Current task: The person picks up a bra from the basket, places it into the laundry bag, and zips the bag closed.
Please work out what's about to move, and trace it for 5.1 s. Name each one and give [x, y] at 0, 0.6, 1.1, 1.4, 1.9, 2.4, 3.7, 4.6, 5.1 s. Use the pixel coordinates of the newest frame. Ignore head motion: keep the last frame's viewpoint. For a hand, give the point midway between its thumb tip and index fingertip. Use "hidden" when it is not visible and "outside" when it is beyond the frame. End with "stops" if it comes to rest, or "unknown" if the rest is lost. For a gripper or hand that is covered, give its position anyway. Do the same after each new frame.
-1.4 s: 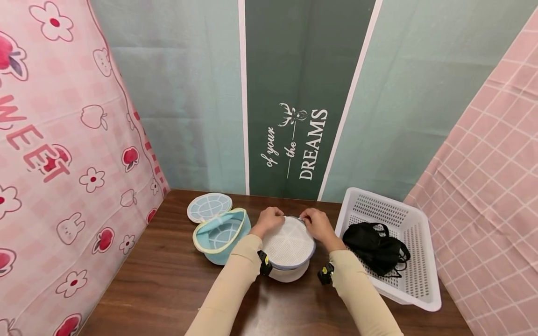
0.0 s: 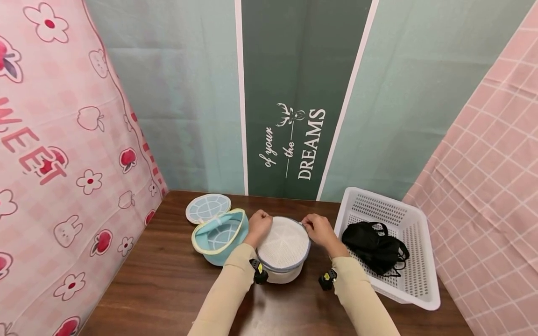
left hand: [274, 220] [268, 220] [268, 221] [269, 223] [274, 217] [294, 214] [294, 224] [284, 220] [274, 217]
right hand: [310, 227] [317, 232] [319, 234] [320, 233] [318, 230] [317, 227] [313, 226] [315, 228] [321, 230]

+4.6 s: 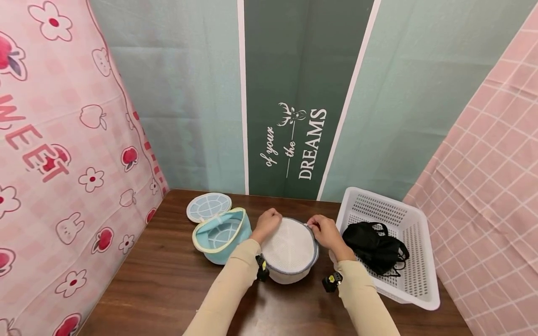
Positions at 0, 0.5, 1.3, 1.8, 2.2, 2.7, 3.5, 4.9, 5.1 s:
left hand: [285, 219] [275, 217] [275, 220] [275, 222] [283, 214] [299, 214] [301, 218] [282, 215] [278, 215]
right hand: [315, 228] [322, 230] [327, 233] [328, 235] [326, 232] [322, 228] [319, 225] [316, 231] [317, 231]

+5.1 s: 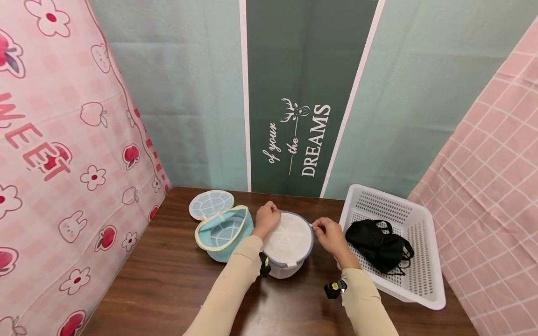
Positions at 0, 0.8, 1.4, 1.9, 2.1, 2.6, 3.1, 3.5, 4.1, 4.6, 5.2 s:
left hand: [281, 213] [272, 213] [276, 217] [285, 211] [294, 211] [312, 213] [313, 219] [311, 219] [307, 217] [299, 212] [291, 212]

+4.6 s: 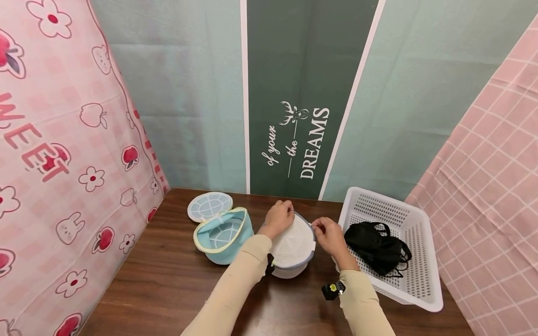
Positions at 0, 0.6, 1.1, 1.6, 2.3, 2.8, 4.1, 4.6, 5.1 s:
left hand: [298, 214] [290, 214] [289, 213] [290, 214] [286, 218] [279, 228] [236, 226] [221, 228] [212, 229]
right hand: [321, 229] [323, 229] [328, 230] [329, 226] [331, 229] [340, 231] [359, 229] [364, 230] [368, 227]

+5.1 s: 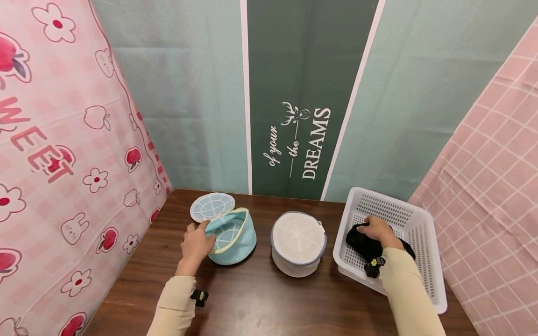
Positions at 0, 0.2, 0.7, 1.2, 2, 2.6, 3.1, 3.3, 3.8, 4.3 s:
black bra: [375, 244] [374, 244] [373, 243] [369, 246] [373, 244] [379, 252] [382, 256] [381, 255] [378, 255] [375, 255]
left hand: [214, 229] [215, 230] [207, 238] [206, 245] [211, 239] [210, 241] [210, 241] [208, 241] [208, 240] [207, 236]
right hand: [371, 227] [372, 226] [379, 234] [379, 236] [386, 229] [401, 238] [408, 248] [405, 250] [398, 247] [399, 243]

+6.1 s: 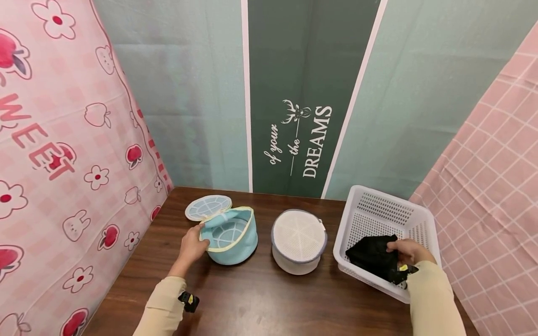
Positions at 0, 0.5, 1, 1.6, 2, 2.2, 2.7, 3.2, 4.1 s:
black bra: hidden hidden hidden [375, 247] [377, 238] [377, 232] [377, 222] [370, 213] [347, 201]

